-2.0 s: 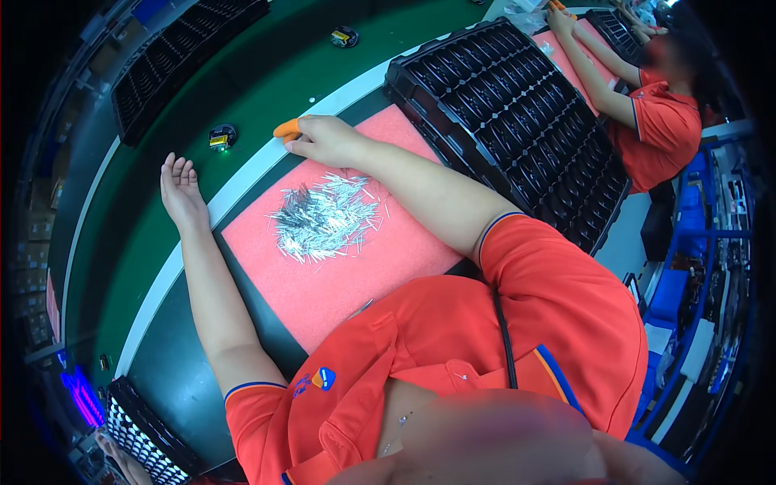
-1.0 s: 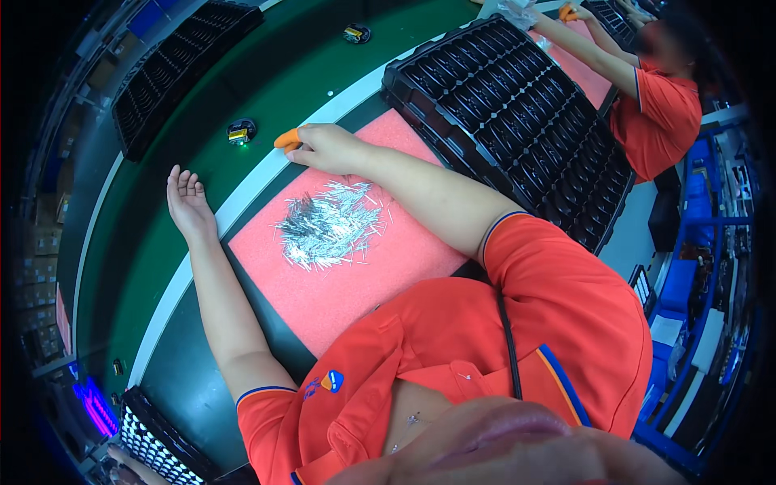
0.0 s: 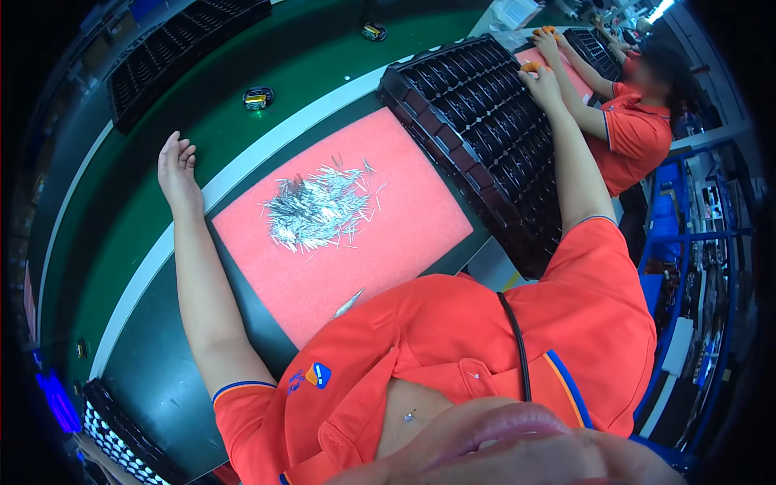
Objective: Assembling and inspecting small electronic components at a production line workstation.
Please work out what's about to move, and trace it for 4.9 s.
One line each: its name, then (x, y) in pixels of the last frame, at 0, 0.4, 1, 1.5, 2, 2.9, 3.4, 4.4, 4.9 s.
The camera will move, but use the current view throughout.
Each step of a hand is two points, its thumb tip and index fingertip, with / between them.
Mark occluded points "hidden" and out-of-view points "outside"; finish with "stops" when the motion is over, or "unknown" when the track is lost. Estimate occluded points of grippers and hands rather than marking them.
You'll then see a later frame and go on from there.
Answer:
black oval case shell: hidden hidden (454, 76) (376, 136) (374, 150) stops
black oval case shell: hidden hidden (465, 64) (388, 118) (391, 129) stops
right hand: (519, 68)/(525, 66) (514, 81)/(522, 79) (473, 90)/(481, 78) (390, 149)/(398, 141) (391, 167)/(394, 151) (531, 110)/(535, 107) (541, 104)/(549, 103) (423, 203)/(425, 188) (468, 167)/(466, 153)

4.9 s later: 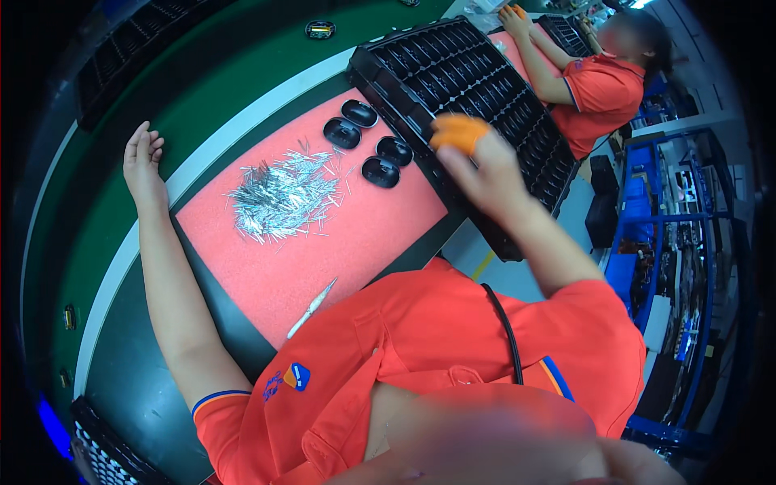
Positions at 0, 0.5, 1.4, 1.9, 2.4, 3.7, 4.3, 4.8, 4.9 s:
black oval case shell: (342, 133) (342, 133) (342, 133) (342, 133) (342, 133) (342, 133) (336, 145) (337, 145) (329, 145)
black oval case shell: hidden hidden (433, 87) (368, 220) (363, 239) stops
black oval case shell: hidden hidden (442, 65) (376, 190) (370, 202) (373, 213) stops
black module with yellow battery: (69, 316) (69, 316) (69, 316) (69, 316) (69, 316) hidden (187, 166) (187, 192) (209, 189)
left hand: (143, 132)/(146, 123) (149, 126)/(152, 117) (149, 124)/(152, 114) (152, 120)/(155, 110) (148, 122)/(151, 112) (82, 199)/(80, 196) (192, 121)/(204, 114) (209, 125)/(225, 117) (246, 125)/(258, 115)
right hand: (447, 147)/(444, 132) (469, 36)/(476, 33) (461, 99)/(465, 83) (388, 231)/(381, 217) (397, 258)/(389, 240) (359, 110)/(370, 96) (349, 135)/(360, 121) (343, 137)/(349, 122) (335, 138)/(340, 122)

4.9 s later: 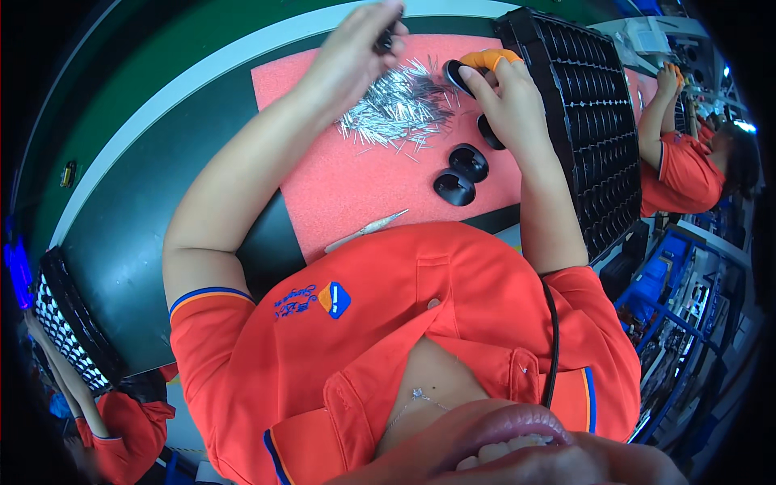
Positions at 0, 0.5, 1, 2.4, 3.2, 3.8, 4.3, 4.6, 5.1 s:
black oval case shell: (460, 76) (442, 62) (466, 33) (431, 39) (428, 34) (413, 36) outside outside outside
black module with yellow battery: (386, 36) (401, 34) (407, 32) (412, 45) (400, 40) (394, 38) (326, 2) outside outside
black module with yellow battery: (69, 173) (69, 173) (69, 173) (69, 173) (69, 173) (69, 173) (69, 173) (69, 173) (139, 28)
left hand: (386, 12)/(397, 10) (424, 55)/(419, 6) (396, 20)/(408, 7) (421, 38)/(419, 17) (419, 44)/(409, 21) (412, 32)/(393, 3) outside outside (159, 26)/(143, 20)
right hand: (465, 73)/(474, 61) (463, 52)/(448, 45) (480, 44)/(484, 22) (443, 55)/(455, 30) (440, 55)/(470, 28) (450, 52)/(453, 32) (505, 55)/(508, 52) (504, 60)/(510, 57) (490, 58)/(494, 43)

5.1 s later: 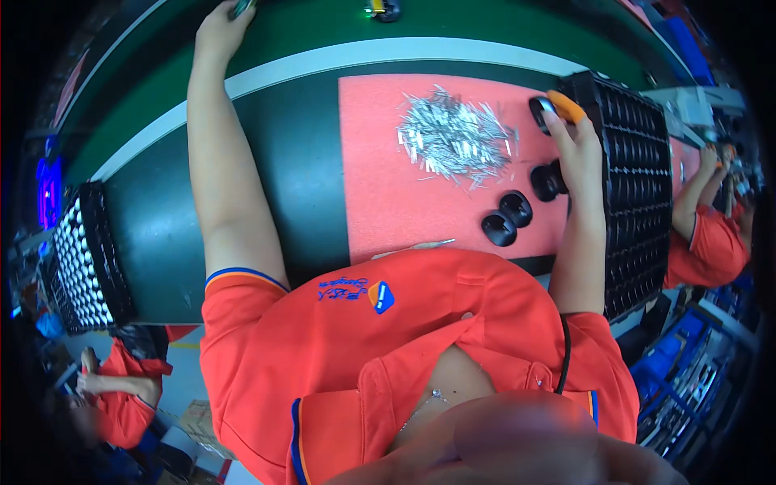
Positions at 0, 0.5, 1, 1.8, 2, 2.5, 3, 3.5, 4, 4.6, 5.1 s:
black oval case shell: (543, 115) (533, 91) (521, 89) (420, 26) (395, 16) outside (378, 2) stops
black oval case shell: (498, 228) (498, 228) (498, 228) (498, 228) (498, 228) (498, 228) (498, 231) (500, 203) (533, 129) stops
black oval case shell: (515, 209) (515, 209) (515, 209) (515, 209) (515, 209) (511, 204) (552, 121) (540, 107) stops
black module with yellow battery: (241, 7) (510, 95) (509, 97) hidden hidden hidden outside stops
left hand: (253, 10)/outside (501, 95)/(502, 77) (504, 97)/(500, 81) (417, 8)/outside outside outside (485, 224)/(501, 206) (493, 191)/(500, 182) (529, 119)/(536, 107) (484, 200)/(521, 174) (478, 204)/(514, 186)
right hand: (549, 115)/(555, 101) (542, 107)/(553, 81) (525, 109)/(543, 83) (559, 135)/(565, 103) (567, 177)/(565, 158) (520, 216)/(530, 196) (563, 130)/(571, 121) (563, 119)/(575, 106) (575, 175)/(579, 173) (519, 221)/(524, 202) (516, 216)/(520, 198)

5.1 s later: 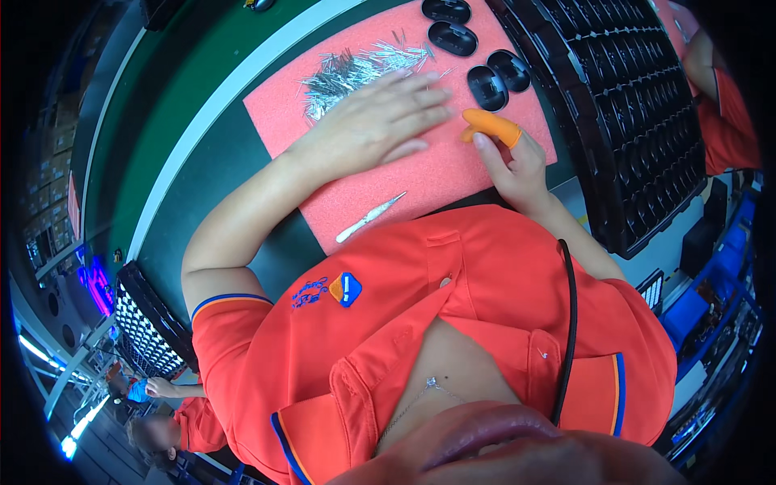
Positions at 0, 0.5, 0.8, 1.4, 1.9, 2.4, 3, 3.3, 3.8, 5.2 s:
left hand: (422, 145)/(452, 109) (432, 123)/(453, 85) (418, 105)/(431, 68) (420, 108)/(435, 76) (282, 24)/(286, 9) (258, 22)/(272, 14) (279, 14)/(290, 6) (283, 15)/(294, 7) (279, 22)/(290, 13) (290, 28)/(301, 19)
right hand: (476, 140)/(472, 118) (478, 143)/(472, 123) (473, 143)/(468, 125) (468, 148)/(463, 132) (427, 138)/(416, 120) (301, 161)/(300, 146) (318, 138)/(303, 135) (322, 133)/(305, 130) (318, 155)/(301, 147) (307, 80)/(289, 99)

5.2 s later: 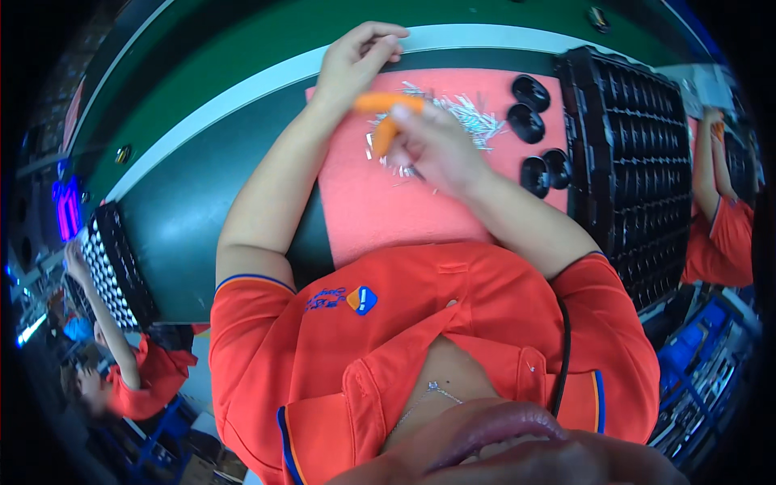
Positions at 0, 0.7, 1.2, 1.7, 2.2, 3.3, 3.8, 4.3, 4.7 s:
black oval case shell: (531, 92) (531, 92) (531, 92) (531, 92) (531, 92) (529, 75) (459, 45) (444, 41) (435, 50)
black module with yellow battery: (122, 154) (122, 154) (122, 154) (122, 154) (122, 154) (370, 31) (386, 58) (404, 70) (403, 71)
left hand: (389, 39)/(401, 34) (414, 69)/(426, 56) (424, 85)/(433, 67) (417, 54)/(442, 41) (241, 30)/(238, 6) (363, 14)/outside (388, 49)/(394, 30) (404, 62)/(419, 48) (401, 63)/(414, 51)
right hand: (398, 106)/(364, 113) (461, 62)/(400, 69) (458, 64)/(392, 69) (470, 57)/(406, 68) (447, 87)/(387, 82) (533, 72)/(548, 60) (484, 30)/(457, 23) (452, 60)/(466, 25) (439, 71)/(454, 38)

